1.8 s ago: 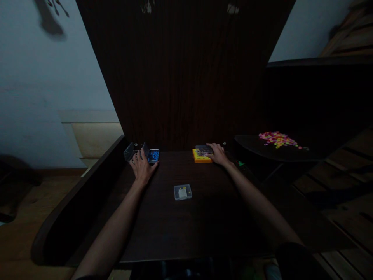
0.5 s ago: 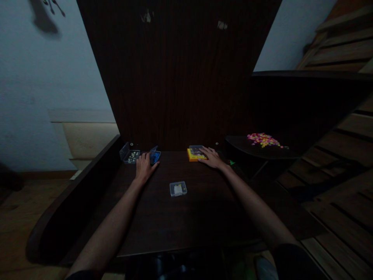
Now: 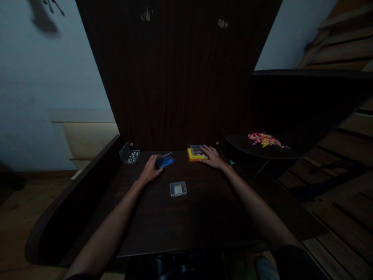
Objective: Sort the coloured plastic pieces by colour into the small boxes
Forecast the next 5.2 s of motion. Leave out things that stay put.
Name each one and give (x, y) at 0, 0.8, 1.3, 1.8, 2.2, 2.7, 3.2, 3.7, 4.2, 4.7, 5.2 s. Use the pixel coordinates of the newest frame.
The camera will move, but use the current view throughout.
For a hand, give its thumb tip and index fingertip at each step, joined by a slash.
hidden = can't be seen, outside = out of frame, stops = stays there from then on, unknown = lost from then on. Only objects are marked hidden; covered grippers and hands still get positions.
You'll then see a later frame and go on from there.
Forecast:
clear box of blue pieces: (166, 161) (177, 168) (177, 168) (175, 168) (178, 163) (198, 146) stops
clear box of white pieces: (131, 156) (131, 156) (131, 156) (131, 156) (131, 156) (134, 155) (134, 154) (137, 154) (168, 160) (174, 166) (174, 166)
left hand: (162, 167)/(162, 157) (171, 175)/(174, 166) (171, 175)/(176, 169) (172, 176)/(174, 164) (147, 159)/(143, 147) (141, 158)/(124, 146) (137, 161)/(123, 146) (140, 160)/(126, 146) (162, 167)/(163, 156) (167, 173)/(171, 166) (170, 174)/(174, 167)
right hand: (199, 160)/(200, 148) (180, 175)/(175, 164) (181, 174)/(175, 166) (180, 174)/(174, 166) (188, 166)/(179, 160) (203, 150)/(198, 144) (202, 150)/(198, 145) (200, 151)/(198, 142) (182, 167)/(181, 151) (178, 173)/(174, 161) (179, 173)/(173, 166)

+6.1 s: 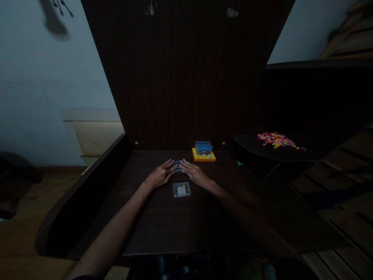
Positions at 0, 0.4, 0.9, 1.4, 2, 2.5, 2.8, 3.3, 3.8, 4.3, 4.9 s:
clear box of white pieces: (178, 166) (178, 167) (180, 164) (203, 142) stops
small clear box with white label: (182, 190) (182, 190) (182, 190) (182, 190) (182, 190) (182, 190) (182, 190) (186, 176) (187, 172) (204, 139) (204, 138)
left hand: (173, 173)/(178, 167) (174, 173)/(178, 166) (171, 175)/(170, 155) (173, 176)/(175, 167) (173, 175)/(174, 167) (172, 170)/(176, 167) (172, 166)/(176, 165) (182, 184)/(181, 169) (182, 180)/(179, 163) (181, 181)/(181, 173) (181, 181)/(182, 173)
right hand: (183, 172)/(177, 166) (182, 173)/(178, 164) (185, 169)/(181, 158) (207, 145)/(204, 138) (208, 147)/(205, 140) (195, 170)/(192, 158) (187, 202)/(182, 181) (189, 182)/(188, 173) (191, 176)/(189, 169) (208, 142)/(207, 136) (208, 141)/(206, 137)

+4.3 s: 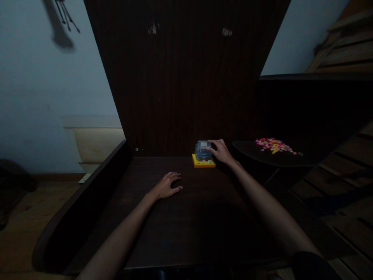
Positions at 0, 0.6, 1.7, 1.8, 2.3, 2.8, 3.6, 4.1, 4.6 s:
left hand: (182, 188)/(182, 180) (182, 188)/(182, 180) (181, 186)/(180, 175) (180, 187)/(179, 175) (176, 194)/(177, 180) (175, 198)/(178, 182) stops
right hand: (207, 148)/(206, 142) (207, 147)/(205, 143) (211, 144)/(209, 136) (212, 146)/(208, 139) (191, 190)/(186, 177) (188, 198)/(184, 183) (188, 198)/(185, 183) unknown

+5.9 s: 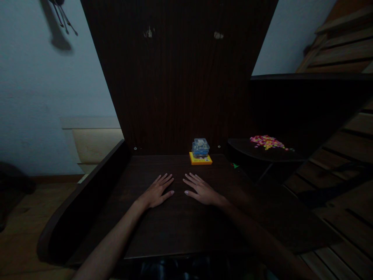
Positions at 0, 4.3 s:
small clear box with white label: (200, 142) (162, 180)
right hand: (185, 193)/(182, 180) (167, 184)/(162, 179)

